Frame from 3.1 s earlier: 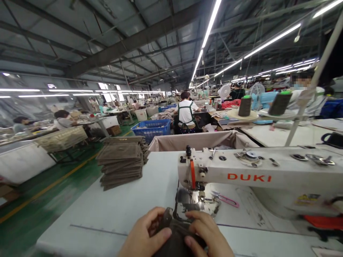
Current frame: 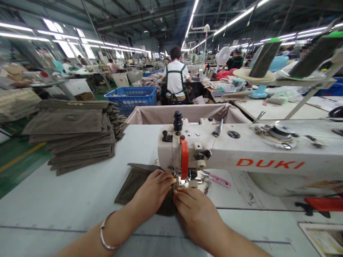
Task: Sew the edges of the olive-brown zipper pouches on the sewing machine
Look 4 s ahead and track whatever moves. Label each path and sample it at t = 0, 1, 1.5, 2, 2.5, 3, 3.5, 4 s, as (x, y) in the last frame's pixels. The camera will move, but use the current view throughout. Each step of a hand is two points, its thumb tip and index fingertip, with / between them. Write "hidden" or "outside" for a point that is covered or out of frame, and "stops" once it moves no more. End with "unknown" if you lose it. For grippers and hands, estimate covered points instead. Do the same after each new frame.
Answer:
olive-brown zipper pouch: (146, 188) (148, 188) (150, 179) (151, 178) (150, 178) (150, 177) (150, 173) (151, 166)
left hand: (171, 184)/(178, 184) (168, 201)/(182, 197) (173, 193)/(182, 189) (173, 198)/(180, 198) (174, 198)/(180, 198) (174, 201)/(179, 203) (175, 196)/(179, 196) (175, 182)/(177, 185)
right hand: (177, 207)/(170, 199) (183, 220)/(175, 220) (183, 210)/(175, 206) (187, 210)/(177, 206) (191, 209)/(179, 205) (190, 210)/(178, 205) (188, 208)/(176, 198) (185, 198)/(178, 186)

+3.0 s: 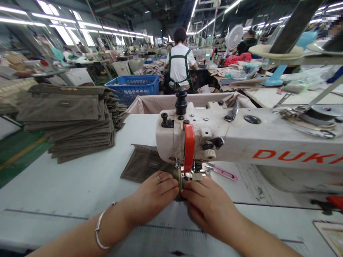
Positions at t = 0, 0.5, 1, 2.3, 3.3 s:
olive-brown zipper pouch: (150, 168) (151, 164) (151, 156) (154, 210) (160, 199)
left hand: (176, 193)/(181, 195) (176, 188)/(181, 188) (177, 174)/(179, 176) (173, 185)/(184, 185) (137, 191)/(153, 196)
right hand: (192, 203)/(180, 197) (190, 201)/(178, 190) (188, 191)/(180, 177) (188, 197)/(177, 183) (185, 199)/(180, 194)

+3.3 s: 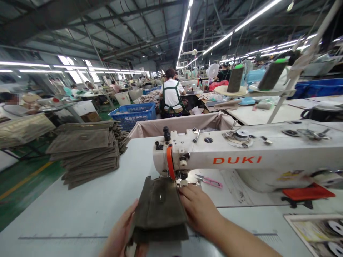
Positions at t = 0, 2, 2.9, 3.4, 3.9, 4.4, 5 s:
olive-brown zipper pouch: (160, 211) (159, 198) (155, 172) (154, 171) (153, 172) (148, 205) (148, 210)
left hand: (140, 204)/(153, 210) (171, 220)/(178, 223) (171, 185)/(176, 186) (170, 183)/(175, 184) (169, 182)/(175, 182) (168, 235)/(172, 211) (172, 225)/(177, 215)
right hand: (181, 209)/(176, 205) (183, 228)/(176, 224) (183, 206)/(174, 198) (183, 204)/(174, 198) (182, 204)/(173, 198) (185, 212)/(173, 206) (187, 214)/(177, 212)

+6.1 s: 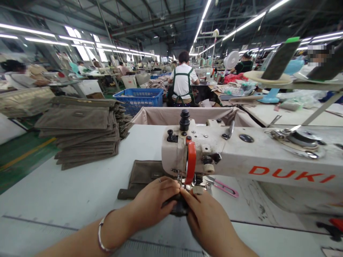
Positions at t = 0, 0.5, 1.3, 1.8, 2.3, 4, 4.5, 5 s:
olive-brown zipper pouch: (150, 180) (152, 167) (149, 173) (150, 171) (148, 172) hidden hidden hidden
olive-brown zipper pouch: (75, 116) (75, 116) (75, 116) (75, 116) (75, 116) (72, 114) (44, 69) (134, 207)
left hand: (175, 201)/(184, 193) (171, 191)/(176, 189) (179, 188)/(181, 189) (178, 186)/(181, 185) (175, 184)/(179, 187) (87, 130)/(85, 120) (45, 87)/(40, 77) (141, 216)/(144, 190)
right hand: (193, 211)/(178, 191) (197, 191)/(198, 197) (190, 192)/(181, 193) (189, 189)/(181, 188) (188, 189)/(181, 189) unknown

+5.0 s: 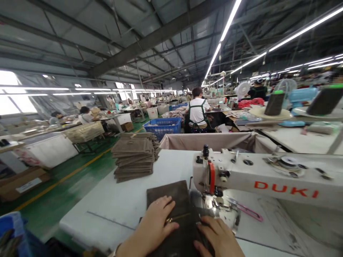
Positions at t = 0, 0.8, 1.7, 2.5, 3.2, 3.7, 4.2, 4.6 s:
olive-brown zipper pouch: (171, 214) outside outside (180, 206) (182, 203) (182, 203) (182, 202) (180, 201)
left hand: (175, 227)/(176, 205) (195, 241)/(194, 231) (193, 241)/(192, 240) (198, 210)/(206, 205) (197, 207)/(207, 204) (199, 208)/(207, 205) (198, 208)/(208, 205) (200, 213)/(208, 206)

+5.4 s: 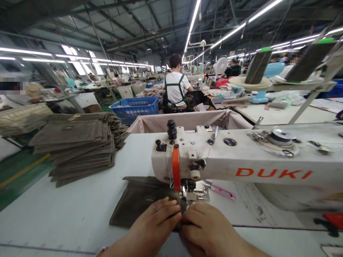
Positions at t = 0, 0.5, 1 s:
olive-brown zipper pouch: (145, 204) (146, 192) (147, 191)
left hand: (170, 222)/(184, 216) (170, 212)/(183, 209) (172, 216)/(180, 216)
right hand: (183, 232)/(184, 237) (182, 225)/(177, 223) (183, 227)/(180, 228)

